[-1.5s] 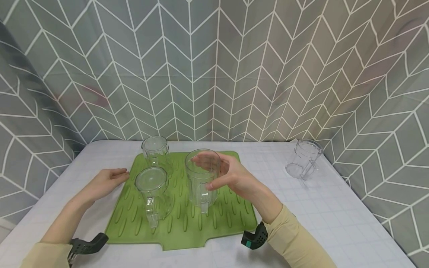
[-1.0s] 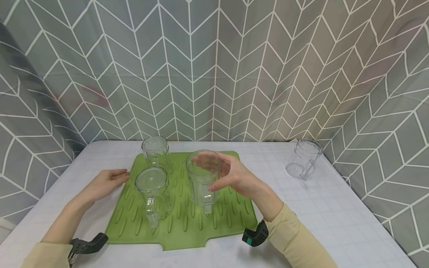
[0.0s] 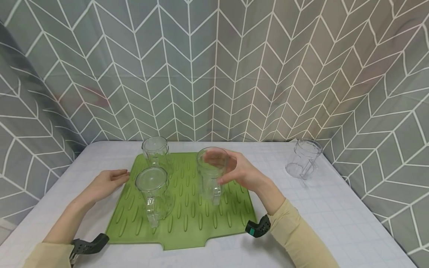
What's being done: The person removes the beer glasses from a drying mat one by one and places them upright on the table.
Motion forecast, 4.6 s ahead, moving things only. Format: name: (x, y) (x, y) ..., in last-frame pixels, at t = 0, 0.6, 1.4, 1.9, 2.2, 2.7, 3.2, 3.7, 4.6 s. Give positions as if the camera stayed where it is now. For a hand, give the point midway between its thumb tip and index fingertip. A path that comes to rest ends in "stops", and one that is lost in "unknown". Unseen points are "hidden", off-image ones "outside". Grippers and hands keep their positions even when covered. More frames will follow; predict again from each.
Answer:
clear glass beer mug: (212, 174) (220, 168) (230, 164) (234, 162) (236, 161) (240, 161) (247, 160) (254, 159) (261, 159)
right hand: (209, 170) (218, 163) (229, 156) (232, 155) (236, 154) (239, 154) (247, 153) (256, 152) (264, 152)

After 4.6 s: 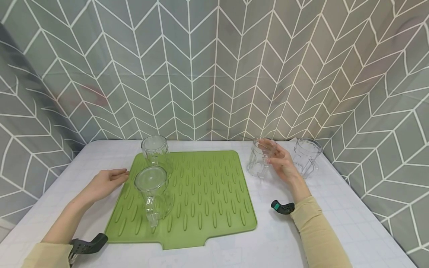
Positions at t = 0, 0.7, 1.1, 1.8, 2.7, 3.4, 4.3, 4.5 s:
clear glass beer mug: (261, 158) (265, 158) (268, 157) (269, 156) (272, 157) stops
right hand: (264, 151) (269, 151) (274, 151) (271, 146) (276, 146) (276, 145) (279, 135) (281, 130)

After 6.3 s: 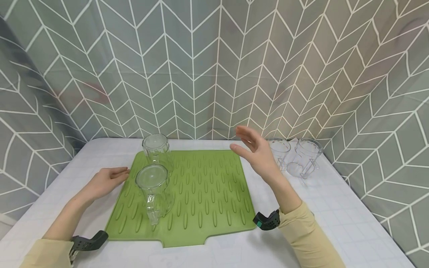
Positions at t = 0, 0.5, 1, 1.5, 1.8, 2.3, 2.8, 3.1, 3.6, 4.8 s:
right hand: (234, 137) (224, 142) (218, 144) (211, 145) (209, 146) (195, 151) (184, 154) (174, 156) (157, 167) (147, 179)

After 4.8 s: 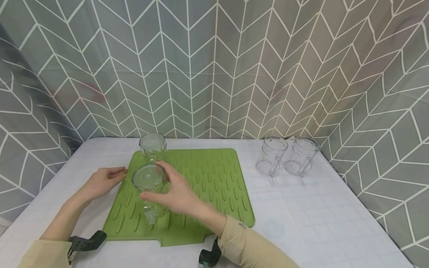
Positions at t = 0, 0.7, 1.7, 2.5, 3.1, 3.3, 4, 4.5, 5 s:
right hand: (144, 178) (144, 179) (143, 180) (144, 180) (146, 181) (147, 181) (151, 181) (153, 182) (156, 183)

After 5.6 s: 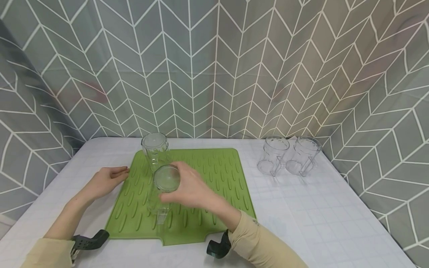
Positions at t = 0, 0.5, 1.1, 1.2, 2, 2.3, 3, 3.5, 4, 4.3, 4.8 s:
clear glass beer mug: (164, 190) (166, 190) (168, 190) (168, 190) (172, 190) (173, 190) (176, 190) (179, 190) (182, 192) (184, 193) (186, 194)
right hand: (162, 182) (165, 184) (170, 185) (171, 185) (176, 185) (178, 186) (181, 187) (185, 188) (188, 190) (189, 193) (191, 193)

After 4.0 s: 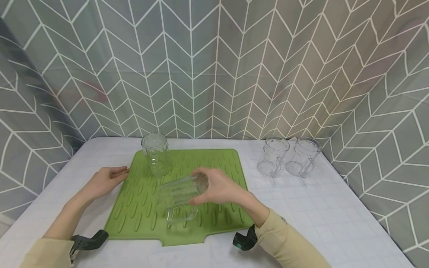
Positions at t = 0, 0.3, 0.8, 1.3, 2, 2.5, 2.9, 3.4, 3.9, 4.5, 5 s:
clear glass beer mug: (182, 192) (184, 194) (186, 194) (186, 195) (187, 194) (187, 194) (187, 193) (188, 192) (188, 189) (189, 185) (192, 182)
right hand: (188, 190) (189, 193) (191, 194) (192, 194) (193, 194) (194, 193) (194, 192) (195, 192) (197, 189) (199, 184) (202, 181)

